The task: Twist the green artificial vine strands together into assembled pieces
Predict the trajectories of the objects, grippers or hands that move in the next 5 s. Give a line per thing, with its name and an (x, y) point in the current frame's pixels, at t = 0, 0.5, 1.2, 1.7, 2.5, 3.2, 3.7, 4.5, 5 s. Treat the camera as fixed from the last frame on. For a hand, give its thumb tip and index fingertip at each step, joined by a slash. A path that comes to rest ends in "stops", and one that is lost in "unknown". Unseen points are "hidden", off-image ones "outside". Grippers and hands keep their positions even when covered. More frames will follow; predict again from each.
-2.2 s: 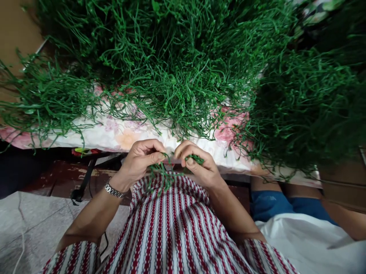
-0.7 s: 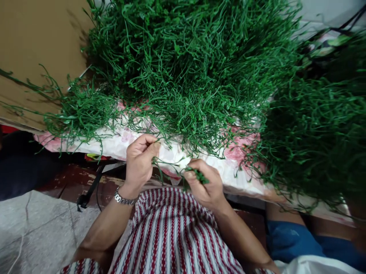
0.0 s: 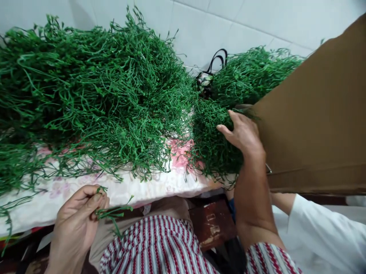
green vine sprig: (112, 213) (130, 205) (134, 209) (139, 210) (110, 222) (97, 222) hidden hidden hidden
small green vine piece: hidden hidden hidden hidden (163, 187) (152, 188) hidden hidden hidden
loose clump of green vine strands: (137, 148) (137, 148) (137, 148) (137, 148) (137, 148) (137, 148) (137, 148) (137, 148) (130, 131)
left hand: (101, 193)/(98, 195) (126, 186)/(122, 187) (131, 183)/(128, 185) (138, 184)/(134, 185) (108, 186)/(103, 188) (73, 190)/(64, 195) unknown
right hand: (219, 125)/(229, 110) (152, 188)/(146, 179) (133, 202)/(130, 194) (138, 202)/(139, 204) (163, 190)/(163, 195) (150, 193)/(146, 190) (208, 143)/(206, 136) (183, 135)/(186, 130) (152, 127)/(149, 127)

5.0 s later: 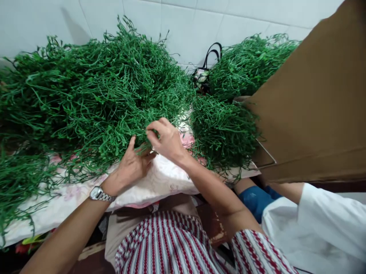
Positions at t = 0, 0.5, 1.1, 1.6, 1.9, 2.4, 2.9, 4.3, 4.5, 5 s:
loose clump of green vine strands: (130, 133) (129, 125) (135, 144) stops
branched green vine sprig: hidden hidden hidden hidden hidden hidden hidden (138, 193) (153, 189) (157, 196)
left hand: (151, 160)/(156, 158) (119, 197)/(117, 206) (111, 195)/(103, 176) (148, 162)/(135, 139) (134, 159)/(136, 149) (134, 169)/(142, 162) (133, 182)/(135, 167) (131, 185)/(136, 187) (144, 189)/(150, 187) (151, 201)/(159, 197)
right hand: (151, 128)/(148, 129) (82, 194)/(83, 187) (138, 189)/(126, 180) (151, 120)/(151, 112) (148, 121)/(149, 112) (144, 128)/(150, 133) (160, 125)/(156, 128) (169, 190)/(156, 191) (168, 223)/(154, 209) (164, 198)/(153, 192)

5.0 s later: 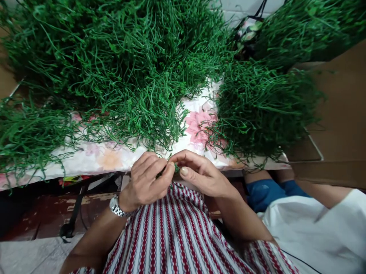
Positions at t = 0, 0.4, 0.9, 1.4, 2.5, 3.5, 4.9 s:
branched green vine sprig: (173, 168) (175, 173) (177, 173) (176, 172) (174, 168) (173, 170) (162, 166)
left hand: (166, 172)/(175, 169) (167, 176)/(177, 178) (173, 170)/(176, 176) (172, 168)/(168, 180) (172, 166)/(172, 174) (167, 167)/(176, 168) (163, 168)/(168, 159)
right hand: (182, 171)/(170, 163) (182, 179)/(175, 172) (183, 171)/(180, 172) (180, 171)/(178, 170) (181, 164)/(180, 167) (174, 172)/(177, 176) (167, 169)/(169, 169)

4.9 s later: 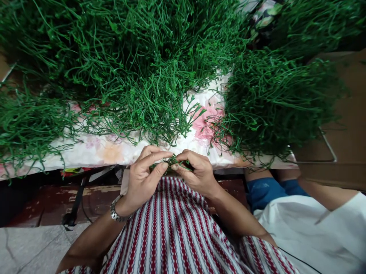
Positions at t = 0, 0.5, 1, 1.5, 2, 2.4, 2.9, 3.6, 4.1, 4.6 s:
branched green vine sprig: (166, 162) (161, 170) (161, 168) (161, 172) (156, 175) (158, 167) (155, 167) (151, 167) (149, 191) (128, 188)
small bunch of green vine pieces: hidden hidden hidden hidden (184, 165) (169, 165) (181, 207) (160, 165) (159, 177) (171, 169)
left hand: (167, 164)/(173, 155) (164, 171)/(167, 169) (158, 170)/(163, 167) (161, 171)/(163, 177) (155, 171)/(158, 177) (157, 161)/(160, 160) (144, 176)/(147, 184) (150, 157)/(148, 157) (146, 159)/(143, 164) (123, 153)/(121, 157)
right hand: (171, 166)/(174, 165) (166, 174)/(170, 173) (170, 171)/(166, 165) (174, 173)/(167, 176) (175, 169)/(175, 172) (164, 165)/(161, 162) (183, 198)/(186, 211) (152, 169)/(150, 165) (151, 180)/(154, 184) (165, 173)/(163, 175)

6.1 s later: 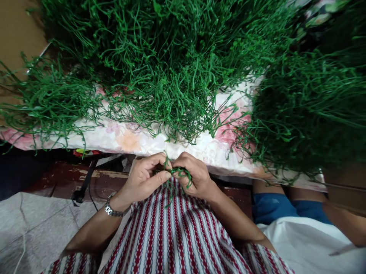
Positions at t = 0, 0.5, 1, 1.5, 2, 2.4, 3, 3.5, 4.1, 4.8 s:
branched green vine sprig: (168, 174) (165, 188) (164, 202) (143, 169) (173, 165) (176, 171) (160, 201) (173, 165) (171, 158) (160, 148)
small bunch of green vine pieces: (183, 174) (191, 192) (190, 201) (231, 170) (193, 165) (191, 169) (224, 223) (203, 158) (193, 171) (202, 173)
left hand: (170, 172)/(169, 172) (174, 187)/(168, 195) (174, 206)/(166, 208) (152, 169)/(150, 169) (175, 164)/(178, 164) (177, 169)/(180, 173) (160, 190)/(159, 207) (182, 154)/(180, 154) (183, 157)/(182, 158) (163, 139)/(163, 137)
right hand: (176, 174)/(171, 170) (186, 191)/(189, 194) (188, 202)/(191, 207) (209, 184)/(209, 188) (184, 162)/(176, 162) (180, 173)/(181, 173) (222, 231)/(218, 230) (190, 157)/(184, 152) (180, 171)/(182, 170) (187, 178)/(188, 181)

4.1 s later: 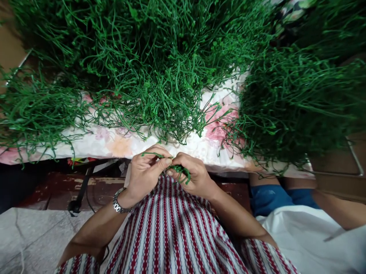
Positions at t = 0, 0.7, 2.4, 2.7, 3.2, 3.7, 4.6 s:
branched green vine sprig: (160, 160) (147, 151) (126, 162) (131, 158) (134, 159) (150, 158) (149, 166)
small bunch of green vine pieces: (182, 171) (191, 172) hidden hidden hidden hidden hidden
left hand: (171, 158)/(171, 159) (150, 141)/(149, 140) (121, 139)/(118, 146) (128, 143)/(125, 144) (137, 148)/(135, 149) (148, 134)/(144, 136) (141, 164)/(141, 159)
right hand: (169, 172)/(171, 171) (176, 178)/(177, 182) unknown

